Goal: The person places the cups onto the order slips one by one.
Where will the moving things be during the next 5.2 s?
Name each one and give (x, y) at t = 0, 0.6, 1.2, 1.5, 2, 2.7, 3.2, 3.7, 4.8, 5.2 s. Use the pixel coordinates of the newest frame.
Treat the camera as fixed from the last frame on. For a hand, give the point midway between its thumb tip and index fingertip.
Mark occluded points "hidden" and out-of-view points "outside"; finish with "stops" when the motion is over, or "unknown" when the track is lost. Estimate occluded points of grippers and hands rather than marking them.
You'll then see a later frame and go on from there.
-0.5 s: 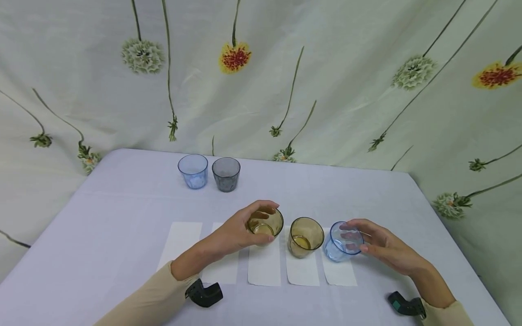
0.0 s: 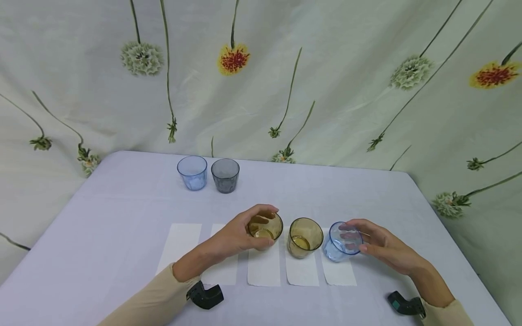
left hand: (265, 225) (266, 228) (267, 228) (267, 229) (267, 229) (268, 230) (268, 227) (252, 202) (226, 171) (227, 163)

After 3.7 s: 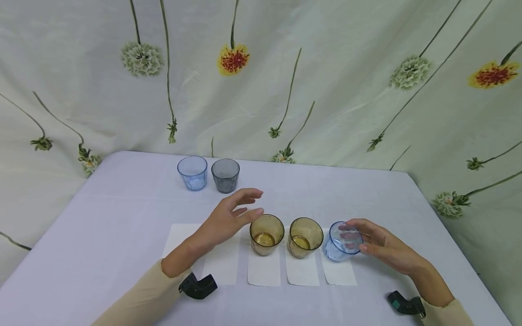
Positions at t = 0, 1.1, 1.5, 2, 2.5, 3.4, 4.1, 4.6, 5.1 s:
left hand: (253, 202) (226, 171) (227, 163) (231, 163) (231, 166) (231, 168) stops

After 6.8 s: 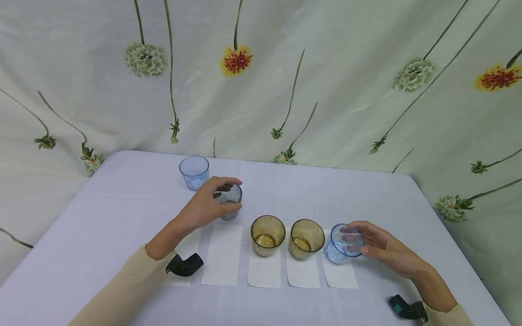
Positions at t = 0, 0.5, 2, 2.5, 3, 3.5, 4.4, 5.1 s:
gray glass cup: (228, 201) (225, 210) (225, 230) (224, 233) stops
left hand: (231, 195) (230, 205) (231, 228) (230, 232) stops

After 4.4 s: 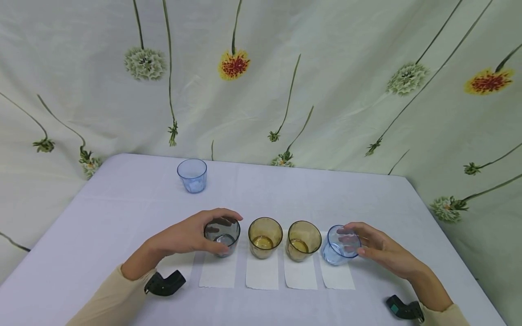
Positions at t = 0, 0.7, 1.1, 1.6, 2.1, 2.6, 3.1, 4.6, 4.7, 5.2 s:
left hand: (226, 234) (226, 234) (225, 234) (221, 220) (203, 194) (187, 176) (180, 165) (190, 165) stops

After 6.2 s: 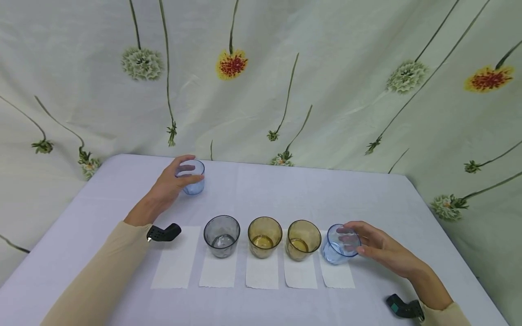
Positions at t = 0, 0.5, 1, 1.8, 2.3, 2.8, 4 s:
blue glass cup: (191, 177) (190, 181) (190, 187) (179, 210) (173, 224) (172, 234) (171, 236)
left hand: (190, 166) (189, 173) (191, 179) (183, 205) (175, 220) (175, 229) (174, 231)

